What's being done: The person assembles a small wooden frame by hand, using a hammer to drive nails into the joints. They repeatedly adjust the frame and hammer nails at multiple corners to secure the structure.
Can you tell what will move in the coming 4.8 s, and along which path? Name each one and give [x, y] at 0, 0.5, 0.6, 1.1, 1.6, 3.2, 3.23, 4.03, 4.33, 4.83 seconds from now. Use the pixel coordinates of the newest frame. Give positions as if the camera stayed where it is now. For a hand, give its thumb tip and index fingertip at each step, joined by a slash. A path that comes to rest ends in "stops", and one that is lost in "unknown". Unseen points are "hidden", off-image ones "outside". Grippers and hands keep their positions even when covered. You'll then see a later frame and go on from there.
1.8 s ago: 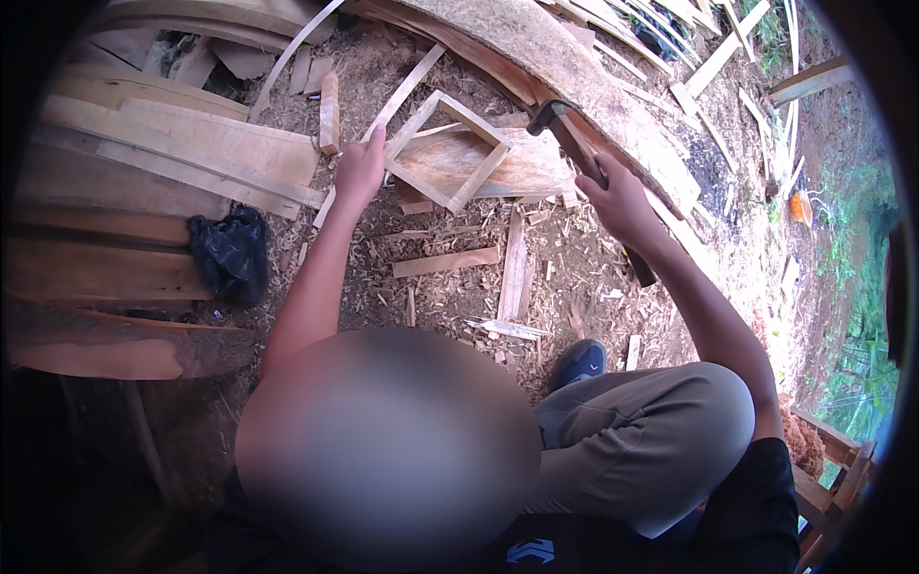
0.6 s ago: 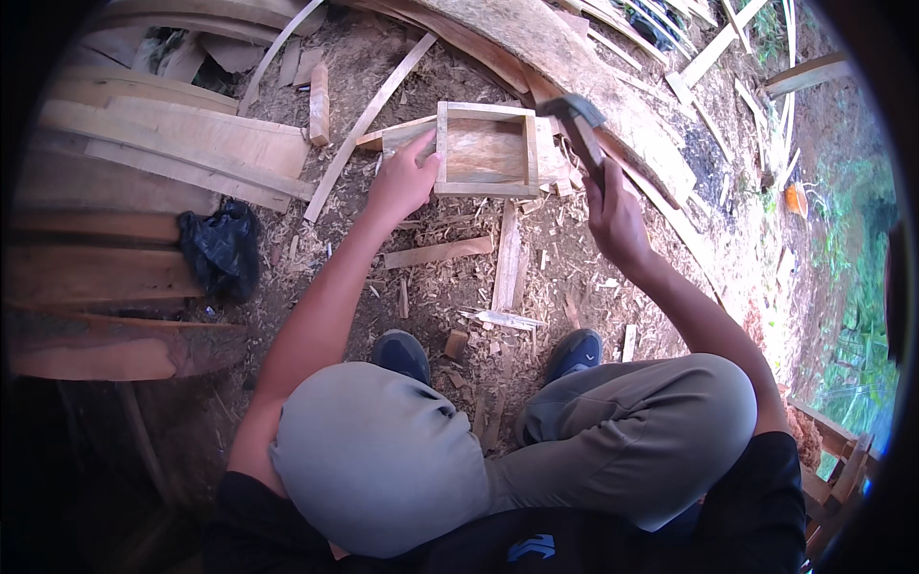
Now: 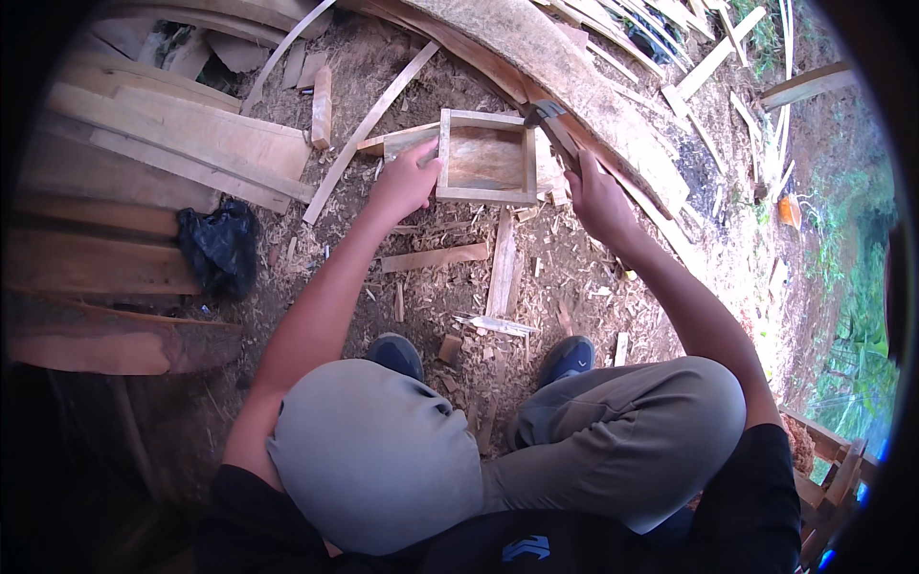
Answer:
claw hammer with wooden handle: [569, 151] [578, 158] [577, 163] [598, 147] [615, 92] [554, 104] [553, 102] [538, 96] [529, 86] [515, 97]
small square wooden frame: [487, 156] [486, 157] [486, 157] [462, 147] [467, 129] [456, 125] stops
left hand: [439, 163]/[435, 141] [452, 179]/[416, 145] [452, 181]/[419, 155] [432, 143]/[425, 118] [448, 136]/[450, 96] [451, 93]/[427, 94] [451, 91]/[428, 94] [450, 97]/[418, 112] stops
right hand: [568, 172]/[580, 163] [575, 175]/[584, 171] [574, 180]/[583, 177] [591, 161]/[596, 161] [624, 131]/[628, 113] [573, 136]/[593, 134] [572, 133]/[592, 132] [560, 124]/[579, 126] [547, 117]/[567, 119] [539, 123]/[557, 121]

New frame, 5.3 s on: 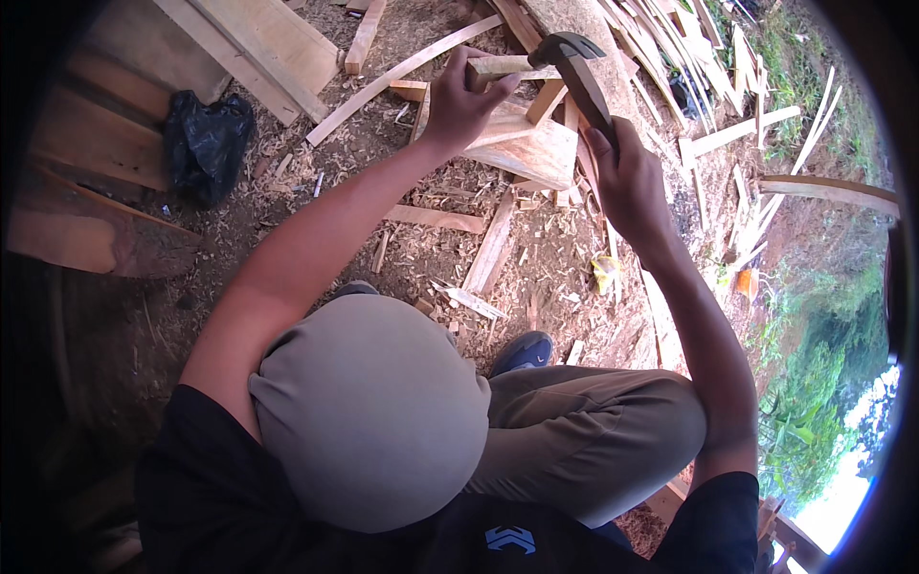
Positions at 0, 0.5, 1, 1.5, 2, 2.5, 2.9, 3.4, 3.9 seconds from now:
claw hammer with wooden handle: [590, 99] [596, 102] [647, 129] [614, 136] [586, 151] [576, 182] [523, 298] [478, 274] [478, 274]
small square wooden frame: [510, 100] [510, 92] [479, 206] [389, 183] [349, 156] [353, 157] [350, 138] [358, 108] [359, 125]
left hand: [517, 81]/[488, 69] [516, 78]/[485, 65] [479, 162]/[458, 162] [380, 188]/[354, 178] [346, 159]/[316, 160] [348, 166]/[320, 165] [359, 153]/[324, 148] [373, 128]/[340, 117] [340, 126]/[321, 127]
right hand: [592, 129]/[602, 130] [597, 134]/[608, 134] [639, 137]/[639, 152] [611, 154]/[615, 166] [586, 169]/[596, 173] [574, 214]/[586, 212] [552, 312]/[545, 298] [498, 236]/[480, 200] [512, 177]/[482, 102]

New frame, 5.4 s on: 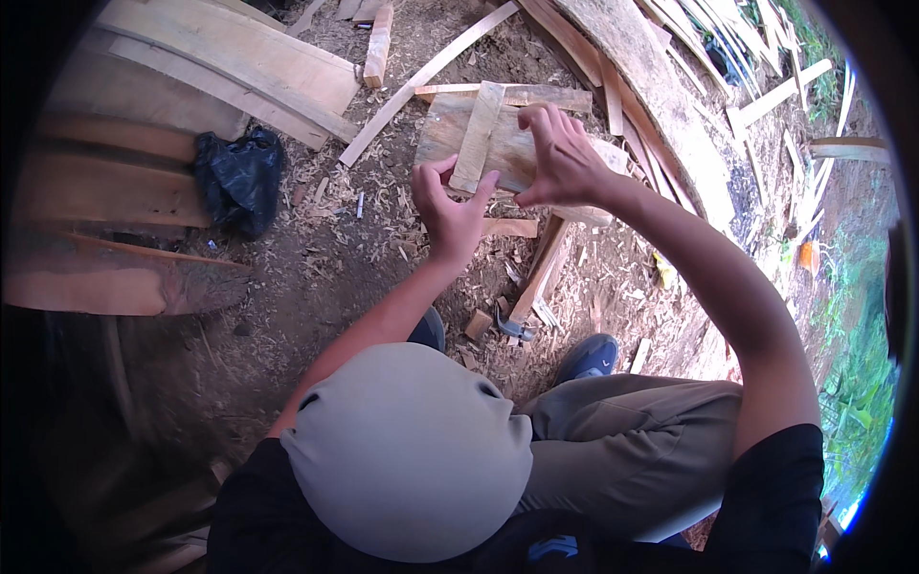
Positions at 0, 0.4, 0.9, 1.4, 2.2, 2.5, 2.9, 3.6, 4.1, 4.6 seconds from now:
small square wooden frame: [477, 139] [480, 139] [475, 145] [470, 158] [497, 135] [511, 130] [524, 144] [535, 151] [537, 153] [555, 153]
low wooden stool: [517, 151] [520, 150] [513, 154] [513, 166] [530, 147] [535, 142] [535, 155] [549, 156] [548, 155] [559, 154]
left hand: [496, 176]/[458, 161] [438, 158]/[410, 136] [389, 168]/[386, 161] [364, 178]/[366, 169] [440, 216]/[436, 207] [445, 215]/[441, 204] [448, 221]/[446, 210] [522, 200]/[493, 182] [513, 204]/[494, 176] [397, 71]/[366, 56]
right hand: [522, 192]/[520, 118] [523, 184]/[515, 116] [516, 189]/[522, 117] [514, 202]/[514, 117] [543, 195]/[557, 108] [546, 186]/[567, 110] [546, 190]/[560, 130] [548, 191]/[571, 132] [547, 195]/[576, 127] [559, 196]/[599, 140]

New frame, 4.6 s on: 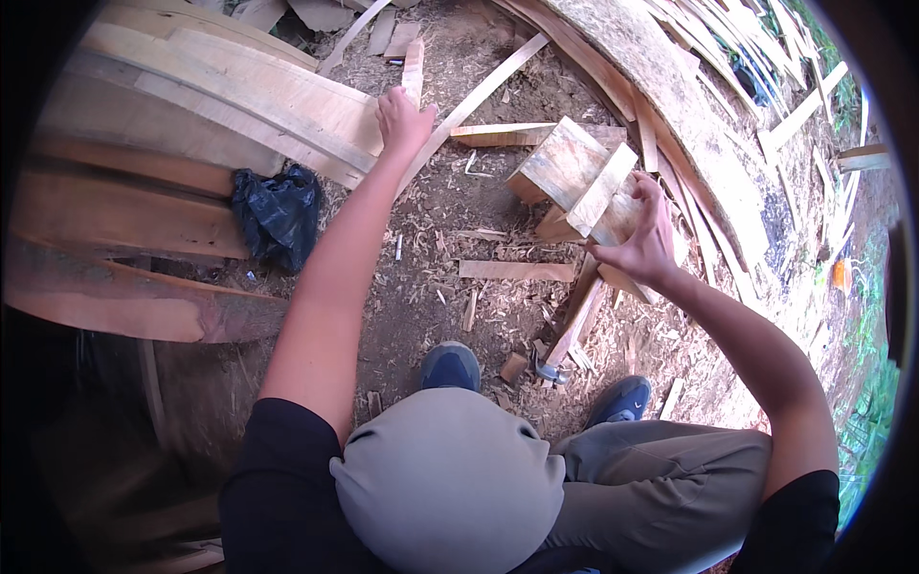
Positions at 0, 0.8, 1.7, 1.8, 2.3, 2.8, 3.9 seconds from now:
small square wooden frame: [592, 197] [601, 199] [569, 198] [568, 200] [561, 197] [562, 193] [568, 173]
low wooden stool: [596, 197] [604, 198] [575, 198] [570, 200] [573, 205] [588, 217] [585, 219]
short thick wooden block: [412, 79] [463, 146] [485, 221] [482, 221] hidden hidden hidden
left hand: [432, 109]/[400, 93] [435, 187]/[415, 158] [499, 232]/[480, 205] [500, 233]/[482, 207] [481, 215]/[455, 180] [566, 215]/[549, 167] [586, 276]/[659, 236]
right hand: [596, 240]/[634, 182] [601, 242]/[645, 179] [584, 244]/[605, 183] [583, 245]/[602, 184] [572, 246]/[593, 186] [576, 259]/[593, 194] [559, 324]/[539, 306]

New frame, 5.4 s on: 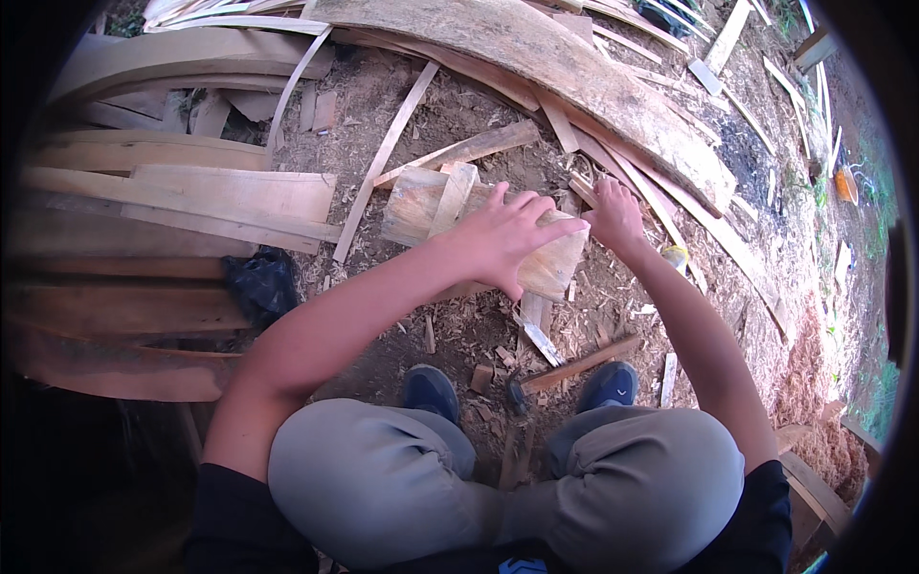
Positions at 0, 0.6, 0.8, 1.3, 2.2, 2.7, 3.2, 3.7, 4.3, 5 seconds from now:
claw hammer with wooden handle: [569, 370] [569, 370] [569, 370] [569, 370] [569, 370] [569, 370] [565, 377] [563, 379] [692, 288] [586, 254]
small square wooden frame: [452, 205] [446, 198] [445, 197] [441, 196] [448, 190] [460, 193] [471, 217] [461, 220] [469, 208] [466, 218]
short flat wood offcut: [584, 191] [587, 231] [570, 281] [571, 263] [563, 258] [577, 259] hidden hidden hidden hidden
left hand: [515, 292]/[583, 223] [508, 264]/[576, 195] [505, 262]/[574, 190] [507, 256]/[572, 183] [508, 255]/[575, 186] [518, 265]/[583, 202] [484, 183]/[473, 120] [452, 235]/[440, 219] [480, 237]/[461, 179] [473, 243]/[472, 180]
right hand: [593, 212]/[601, 190] [587, 237]/[591, 221] [575, 291]/[576, 271] [572, 275]/[566, 260] [564, 270]/[562, 258] [567, 272]/[573, 248] [598, 352]/[584, 340] [590, 356]/[587, 351] [692, 339]/[692, 335] [582, 301]/[593, 275]

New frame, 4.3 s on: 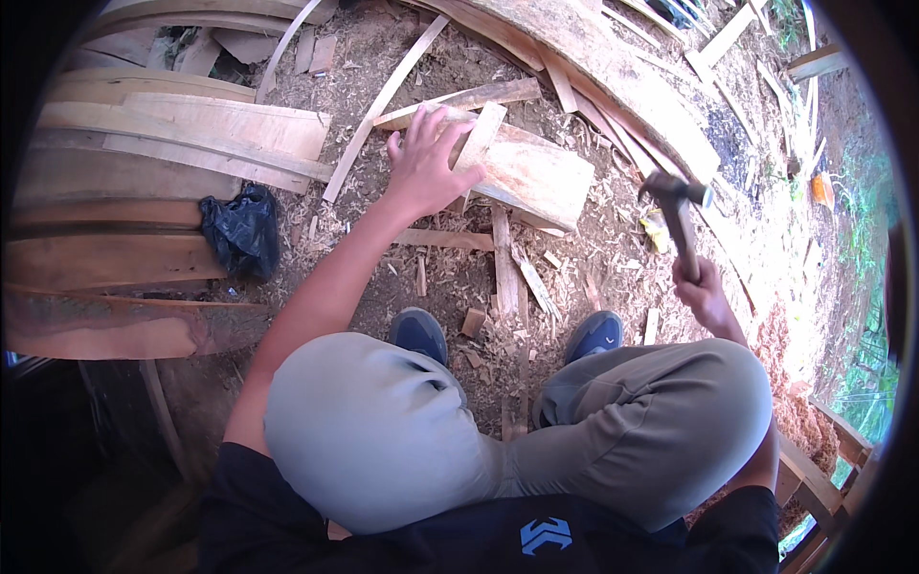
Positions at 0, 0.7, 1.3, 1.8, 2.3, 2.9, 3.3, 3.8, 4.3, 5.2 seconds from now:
claw hammer with wooden handle: [684, 237] [595, 192] [555, 191] [566, 193] [574, 185] [574, 184] [581, 199] [607, 181] [596, 190] [556, 154]
small square wooden frame: [477, 146] [474, 154] [473, 155] [475, 156] [476, 156] [474, 156] [474, 155] [481, 162] [482, 167] [485, 168]
left hand: [481, 177]/[465, 122] [476, 181]/[476, 123] [467, 186]/[488, 116] [468, 191]/[489, 115] [469, 195]/[490, 111] [471, 197]/[490, 112] [452, 198]/[493, 115] [470, 205]/[509, 108] [483, 207]/[506, 107] [492, 210]/[498, 98]
right hand: [679, 288]/[678, 284] [584, 239]/[590, 220] [555, 224]/[555, 220] [549, 229]/[554, 225] [558, 223]/[565, 220] [562, 223]/[564, 221] [585, 233]/[583, 237] [623, 213]/[612, 205] [614, 211]/[615, 195] [597, 154]/[609, 121]

